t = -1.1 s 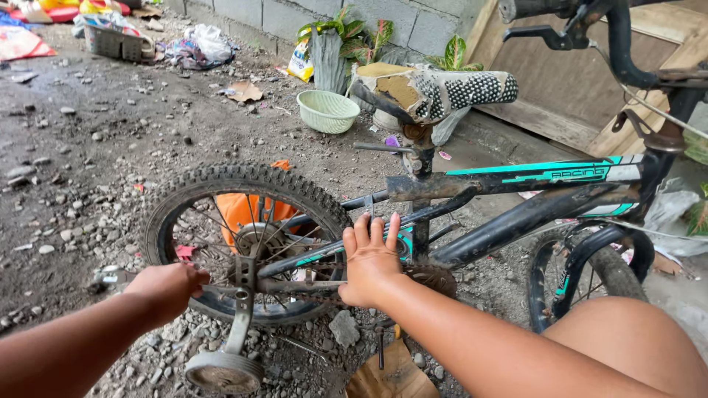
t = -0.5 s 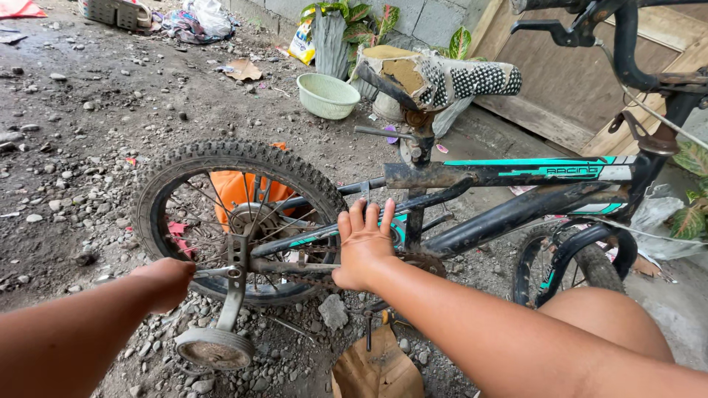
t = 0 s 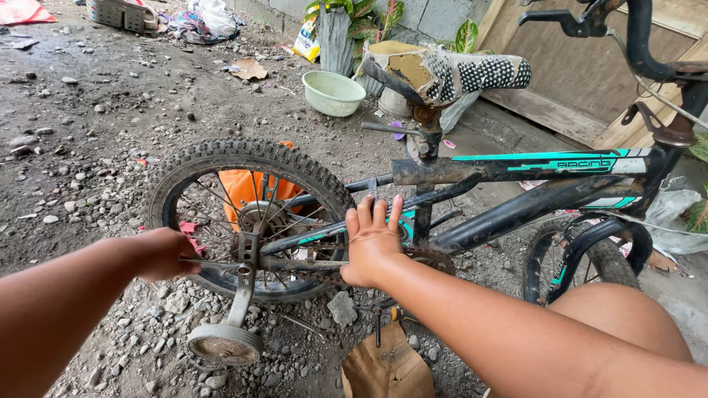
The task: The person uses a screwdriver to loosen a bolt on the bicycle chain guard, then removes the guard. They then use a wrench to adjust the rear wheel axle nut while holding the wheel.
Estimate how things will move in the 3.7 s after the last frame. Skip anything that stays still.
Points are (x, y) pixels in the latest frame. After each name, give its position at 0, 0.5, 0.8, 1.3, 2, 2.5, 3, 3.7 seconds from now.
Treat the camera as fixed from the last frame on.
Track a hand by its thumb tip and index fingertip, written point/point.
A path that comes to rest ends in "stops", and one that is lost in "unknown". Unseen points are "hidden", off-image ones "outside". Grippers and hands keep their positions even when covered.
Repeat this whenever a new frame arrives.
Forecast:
left hand: (197, 270)/(189, 274) (193, 259)/(192, 261) (186, 264)/(189, 268) (187, 266)/(201, 261) (180, 268)/(181, 273) (185, 259)/(181, 259) (187, 259)/(185, 261) (192, 272)/(192, 278)

